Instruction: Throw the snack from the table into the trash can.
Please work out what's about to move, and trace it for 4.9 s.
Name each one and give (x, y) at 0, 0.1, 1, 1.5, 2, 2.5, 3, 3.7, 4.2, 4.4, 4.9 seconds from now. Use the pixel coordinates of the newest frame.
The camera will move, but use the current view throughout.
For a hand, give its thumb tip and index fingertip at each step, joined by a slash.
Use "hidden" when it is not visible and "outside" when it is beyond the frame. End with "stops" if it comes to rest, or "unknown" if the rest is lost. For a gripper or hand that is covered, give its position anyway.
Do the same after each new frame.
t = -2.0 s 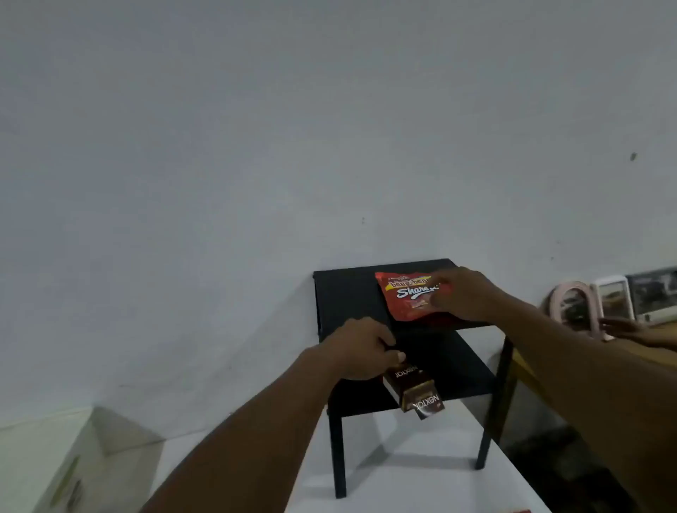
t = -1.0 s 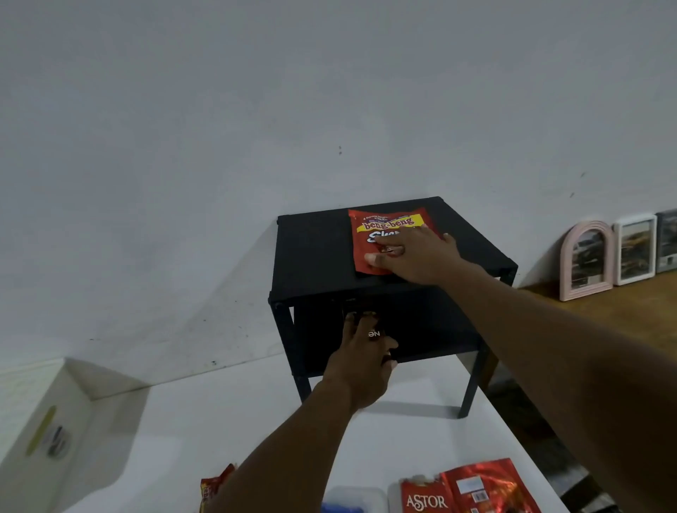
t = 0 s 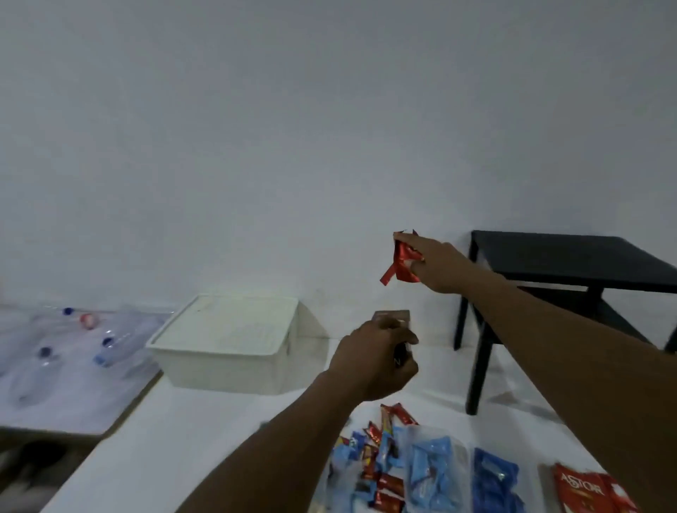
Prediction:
red Beng-Beng Share It pouch: (407, 258) (344, 266) outside outside outside stops
small brown Nextar box: (392, 328) (304, 334) outside outside hidden hidden hidden hidden hidden hidden hidden
red Astor box: (583, 492) (583, 492) (583, 492) (583, 492) (583, 492) (583, 492) (583, 492) (583, 492) (580, 506) (580, 506) (569, 484)
red pouch with barcode label: (622, 497) (622, 497) (622, 497) (622, 497) (622, 497) (622, 497) (622, 497) (622, 497) outside outside outside
left hand: (412, 358)/(415, 339) (323, 360)/(328, 341) outside outside outside outside (406, 490)/(406, 476) outside/(591, 503) outside/(630, 504) outside outside/(612, 499)
right hand: (409, 263)/(396, 234) (342, 270)/(328, 243) outside outside outside outside (463, 504)/(458, 493) outside outside/(655, 505) outside/(644, 507) outside/(649, 510)

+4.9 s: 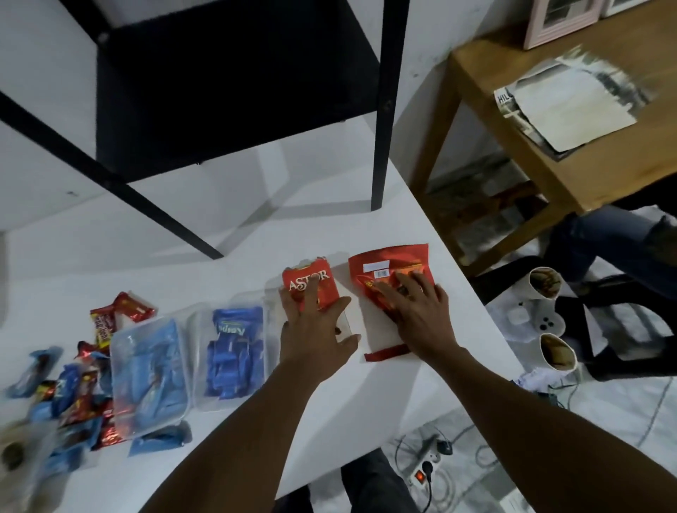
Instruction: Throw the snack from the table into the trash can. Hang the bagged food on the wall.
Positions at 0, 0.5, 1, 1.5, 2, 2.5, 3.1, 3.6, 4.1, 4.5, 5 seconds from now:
red Astor box: (313, 294) (197, 297) outside outside outside outside hidden hidden hidden hidden hidden
red pouch with barcode label: (392, 288) (311, 286) outside outside outside outside hidden hidden hidden hidden hidden
clear bag of pale round snacks: (16, 460) (16, 460) (16, 460) (16, 460) (16, 460) (16, 460) (16, 460) (16, 460) (16, 460) (7, 498) outside
left hand: (358, 335)/(345, 297) (258, 348)/(243, 296) outside outside outside outside outside outside outside outside outside
right hand: (390, 315)/(381, 283) (320, 311)/(292, 275) outside outside outside outside outside outside outside outside outside

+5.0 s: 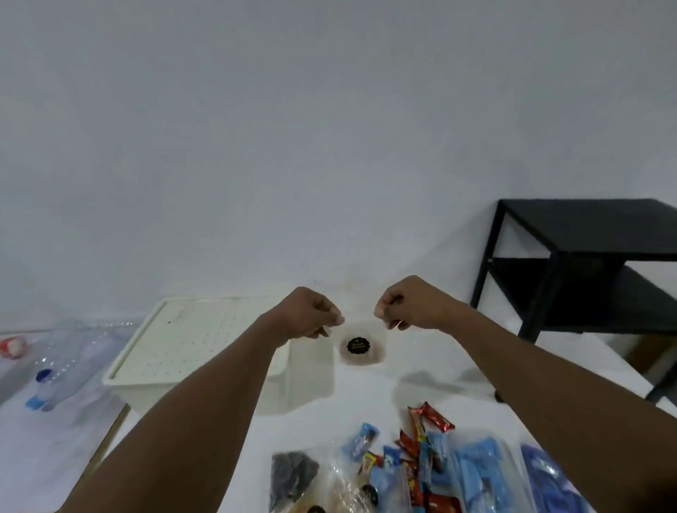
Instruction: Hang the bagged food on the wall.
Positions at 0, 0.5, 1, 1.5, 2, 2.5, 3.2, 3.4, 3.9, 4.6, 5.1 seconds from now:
clear bag of pale round snacks: (360, 345) (381, 273) (369, 275) (363, 267) (357, 266) (353, 265) (343, 276) (353, 280) (357, 275) (355, 269) (361, 291)
left hand: (341, 321)/(334, 322) (360, 226)/(354, 234) (367, 227)/(357, 237) (344, 222)/(339, 231) (342, 217)/(336, 224) (340, 218)/(334, 225) (338, 226)/(333, 240) (349, 238)/(343, 248) (341, 232)/(337, 240) (336, 225)/(329, 235) (348, 242)/(343, 261)
right hand: (378, 314)/(382, 318) (409, 225)/(410, 233) (383, 230)/(394, 239) (365, 219)/(374, 229) (357, 217)/(365, 227) (367, 220)/(372, 229) (366, 228)/(367, 237) (367, 231)/(369, 239) (374, 227)/(375, 236) (367, 219)/(365, 227) (354, 237)/(355, 240)

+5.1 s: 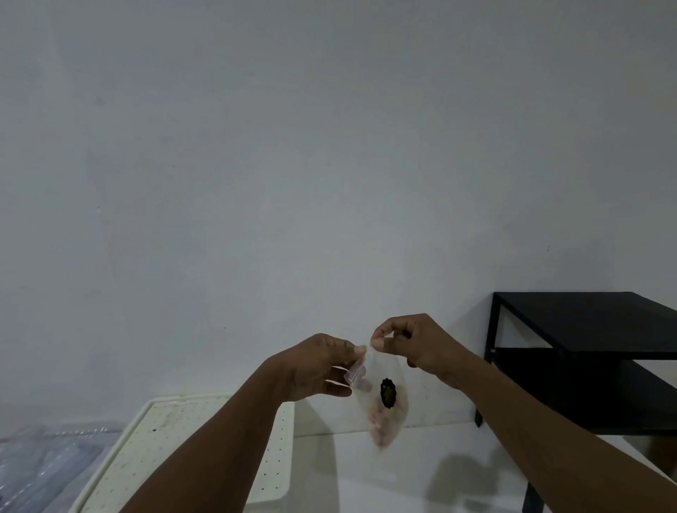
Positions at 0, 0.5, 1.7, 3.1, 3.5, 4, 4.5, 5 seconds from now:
clear bag of pale round snacks: (383, 400) (380, 406) (405, 387) (419, 422) stops
left hand: (368, 347)/(363, 366) (373, 348)/(376, 364) (391, 380)/(393, 370) (404, 433)/(396, 421) outside outside outside (361, 482)/(356, 483)
right hand: (373, 341)/(374, 344) (375, 343)/(370, 337) (417, 368)/(418, 365) (431, 428)/(425, 421) outside outside outside (396, 480)/(400, 482)

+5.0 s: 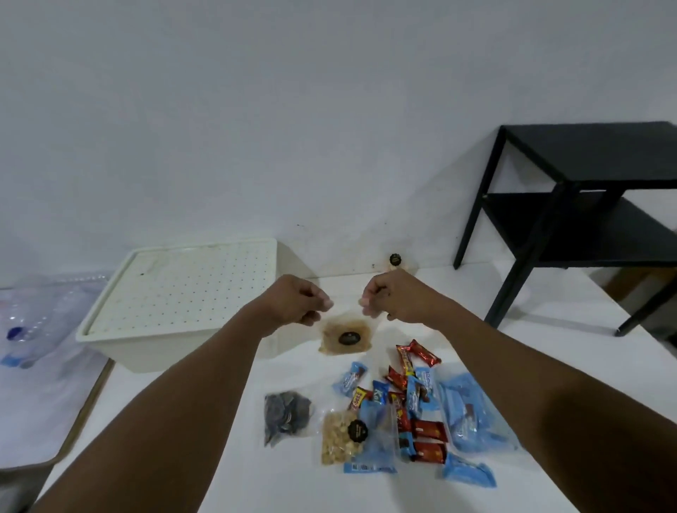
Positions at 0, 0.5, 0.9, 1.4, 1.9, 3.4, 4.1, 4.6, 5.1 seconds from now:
clear bag of golden stick snacks: (347, 334) (362, 299) (352, 283) (351, 270) (357, 274) (356, 274) (363, 284) (366, 287) (375, 286)
left hand: (331, 306)/(326, 308) (354, 248)/(342, 251) (351, 239)/(344, 242) (338, 213)/(334, 219) (344, 218)/(337, 227) (342, 219)/(334, 227) (365, 234)/(354, 239) (368, 235)/(363, 242) (369, 235)/(370, 247)
right hand: (363, 304)/(368, 306) (374, 242)/(375, 249) (367, 237)/(372, 244) (380, 216)/(380, 219) (377, 213)/(376, 220) (363, 218)/(366, 222) (374, 223)/(375, 228) (380, 225)/(378, 229) (387, 222)/(382, 230)

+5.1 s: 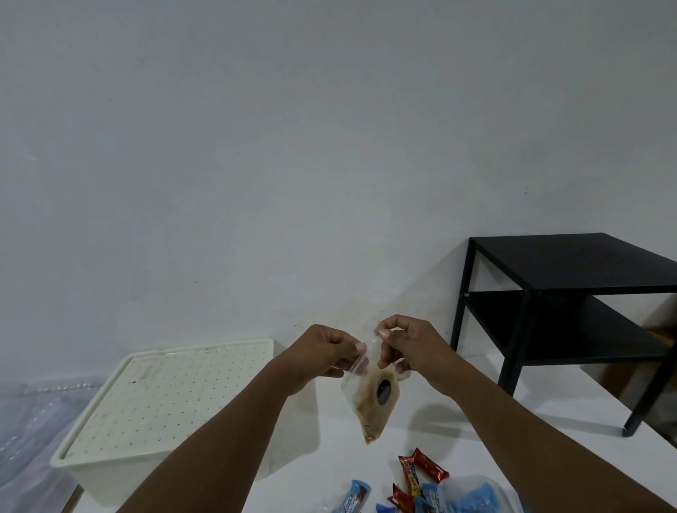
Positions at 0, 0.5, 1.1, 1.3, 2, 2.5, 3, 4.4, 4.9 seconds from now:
clear bag of golden stick snacks: (373, 395) (370, 393) (368, 385) (375, 385) (375, 379) (358, 392) (362, 387) (364, 365) (364, 365)
left hand: (365, 345)/(366, 355) (364, 344)/(368, 355) (362, 346)/(367, 347) (359, 354)/(371, 353) (349, 379)/(357, 373) (342, 378)/(348, 366) (348, 379)/(350, 365) outside/(348, 499) outside
right hand: (380, 330)/(377, 338) (377, 331)/(372, 332) (383, 342)/(370, 330) (384, 342)/(372, 331) (387, 328)/(386, 329) (388, 373)/(384, 364) (375, 377)/(365, 368) (374, 507)/(368, 503) outside

